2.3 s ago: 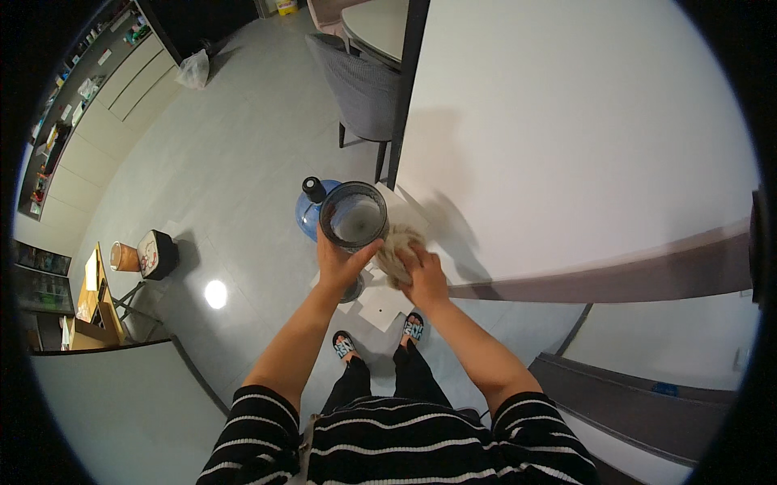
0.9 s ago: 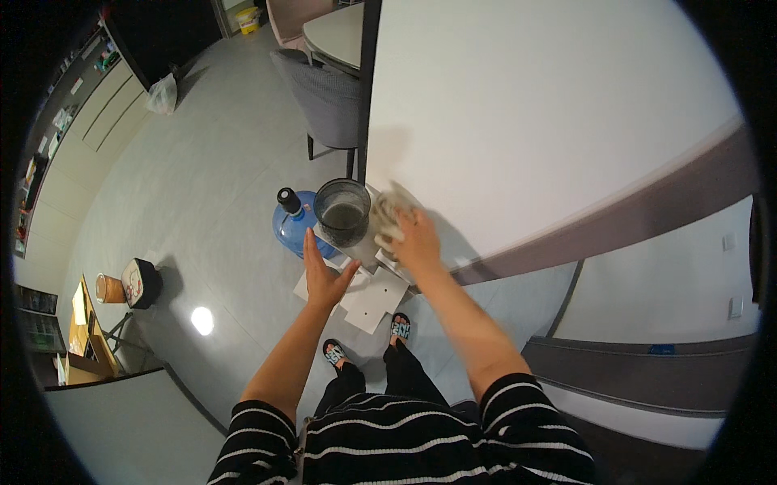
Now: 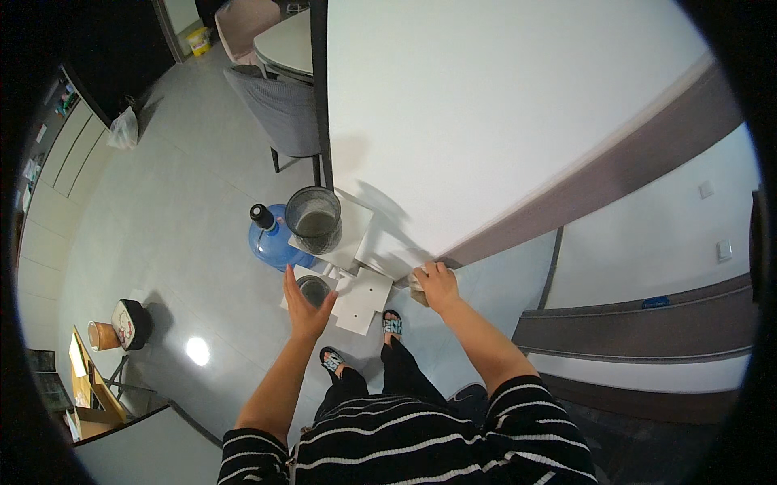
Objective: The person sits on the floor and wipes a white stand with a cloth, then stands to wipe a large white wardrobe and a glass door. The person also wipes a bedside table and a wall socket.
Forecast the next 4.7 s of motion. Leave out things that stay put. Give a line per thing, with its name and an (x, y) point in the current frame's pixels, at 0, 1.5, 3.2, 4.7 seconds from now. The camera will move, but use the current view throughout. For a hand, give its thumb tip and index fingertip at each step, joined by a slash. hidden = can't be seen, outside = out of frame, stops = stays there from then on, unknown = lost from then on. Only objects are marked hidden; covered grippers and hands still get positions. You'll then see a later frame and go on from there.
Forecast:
beige cleaning cloth: (419, 286) (573, 149) (352, 265) (332, 188)
large gray glass vase: (314, 221) (314, 221) (314, 221) (275, 248)
left hand: (333, 294)/(289, 267) (387, 304)/(363, 261) (324, 262)/(290, 232) (305, 264)/(264, 252)
right hand: (424, 279)/(415, 264) (568, 201)/(573, 184) (363, 282)/(358, 258) (343, 213)/(345, 185)

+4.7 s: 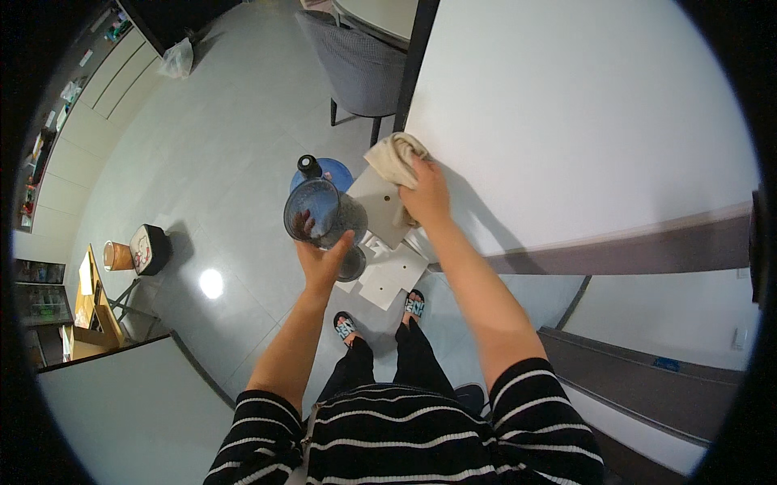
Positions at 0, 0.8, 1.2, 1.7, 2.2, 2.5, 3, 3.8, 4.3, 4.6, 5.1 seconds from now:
beige cleaning cloth: (396, 160) (392, 254) (398, 254) (390, 255) (405, 311) (414, 301) hidden hidden hidden (557, 121) hidden
large gray glass vase: (323, 216) (340, 200) (378, 195) stops
left hand: (349, 236)/(307, 213) (366, 227)/(321, 196) (393, 221)/(350, 185) (392, 224)/(351, 182) (382, 282)/(396, 262) (405, 288)/(414, 265) unknown
right hand: (403, 190)/(411, 160) (411, 273)/(401, 246) (401, 287)/(404, 259) (390, 271)/(396, 256) (411, 317)/(425, 274) (390, 355)/(437, 282) (590, 314)/(637, 284) (632, 323)/(668, 310) (622, 340)/(649, 325) (612, 354)/(631, 346) (621, 350)/(641, 343)

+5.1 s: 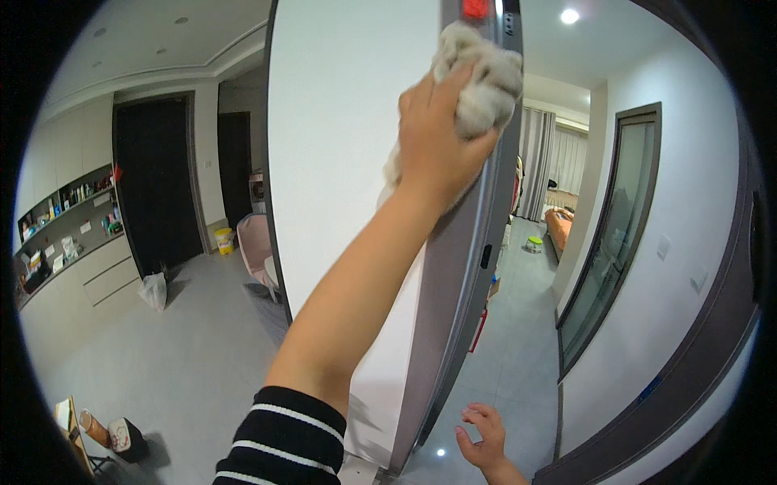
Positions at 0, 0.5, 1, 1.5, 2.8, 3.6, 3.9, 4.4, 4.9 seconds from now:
beige cleaning cloth: (476, 91) (476, 253) (428, 420) (513, 289) (449, 400) (485, 191) (445, 375) (482, 188) (456, 331)
left hand: (484, 149)/(473, 87) (457, 276)/(470, 241) (403, 423)/(416, 415) (479, 345)/(468, 294) (457, 336)/(451, 305) (461, 283)/(461, 256) (461, 285)/(461, 256) (450, 304)/(436, 277) (468, 329)/(471, 307)
right hand: (461, 429)/(467, 415) (510, 430)/(517, 416) (491, 438)/(498, 420) (532, 289)/(529, 276) (453, 380)/(458, 380) (478, 194)/(489, 183) (449, 391)/(453, 385) (468, 206)/(487, 187) (453, 338)/(460, 321)

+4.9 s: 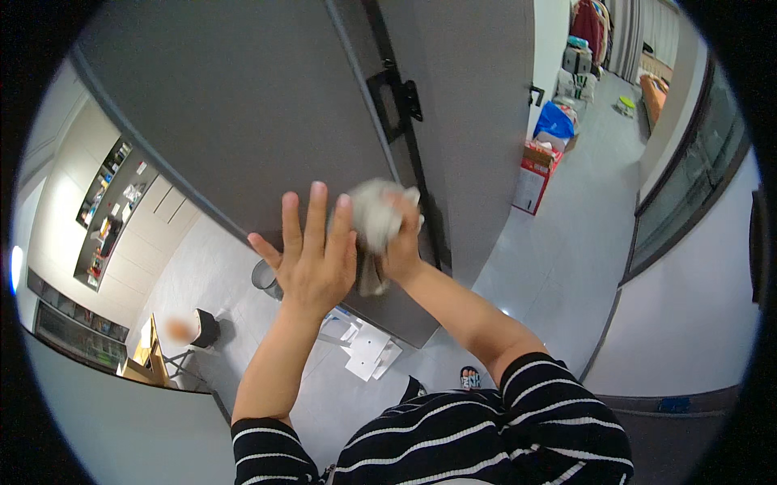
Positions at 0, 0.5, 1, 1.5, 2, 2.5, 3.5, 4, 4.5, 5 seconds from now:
beige cleaning cloth: (376, 221) (426, 262) (419, 237) (387, 241) (404, 317) (346, 309) (431, 235) (451, 231) (440, 94) (470, 69)
left hand: (346, 234)/(342, 200) (344, 227)/(333, 195) (349, 227)/(337, 195) (344, 227)/(332, 197) (337, 226)/(327, 202) (335, 257)/(338, 226) (384, 232)/(377, 194) (409, 226)/(399, 186) (449, 188)/(439, 147) (461, 143)/(456, 108)
right hand: (373, 230)/(381, 206) (422, 262)/(433, 256) (416, 242)/(431, 232) (370, 265)/(397, 246) (401, 314)/(406, 315) (341, 330)/(348, 305) (442, 257)/(443, 240) (446, 241)/(456, 224) (435, 126)/(448, 101) (464, 88)/(473, 65)

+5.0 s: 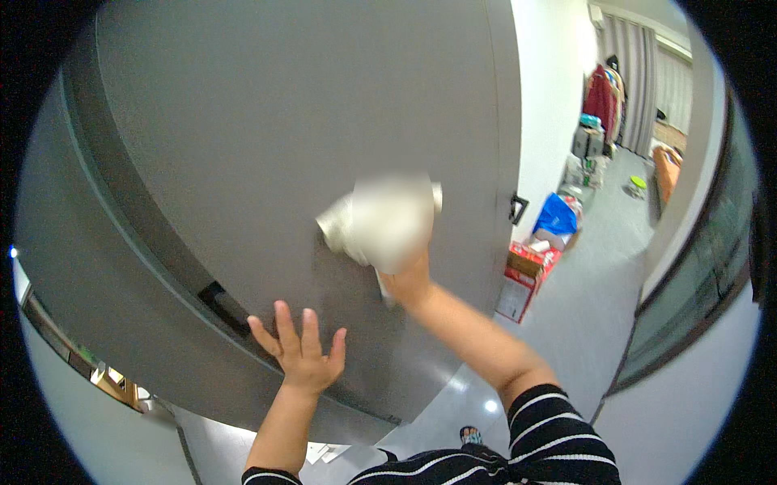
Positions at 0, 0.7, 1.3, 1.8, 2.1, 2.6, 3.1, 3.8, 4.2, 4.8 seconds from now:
beige cleaning cloth: (379, 223) (275, 68) outside outside hidden outside (164, 87) (385, 154) (340, 33) (404, 297)
left hand: (336, 330)/(307, 310) (325, 337)/(302, 317) (281, 256)/(228, 219) (274, 211)/(209, 162) (266, 218)/(202, 170) (272, 218)/(202, 174) (268, 234)/(203, 198) (289, 238)/(237, 199) (297, 243)/(257, 201) (314, 293)/(292, 260)
right hand: (371, 248)/(381, 219) (285, 91)/(284, 52) outside outside unknown

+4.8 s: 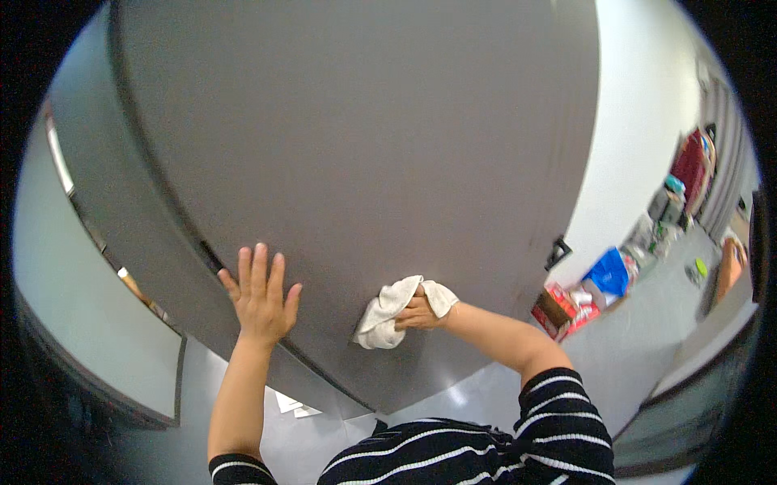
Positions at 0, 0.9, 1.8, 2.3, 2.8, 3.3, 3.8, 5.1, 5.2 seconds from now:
beige cleaning cloth: (395, 310) (575, 269) (560, 252) (559, 251) (709, 317) hidden hidden hidden hidden
left hand: (294, 285)/(278, 256) (487, 306)/(496, 272) (543, 264)/(539, 261) (557, 266)/(551, 259) (669, 322)/(673, 306) (709, 381)/(719, 377) (717, 377)/(727, 376) unknown
right hand: (410, 319)/(395, 321) (579, 263)/(577, 262) (560, 256)/(563, 257) (556, 261)/(558, 260) (698, 326)/(711, 323) unknown

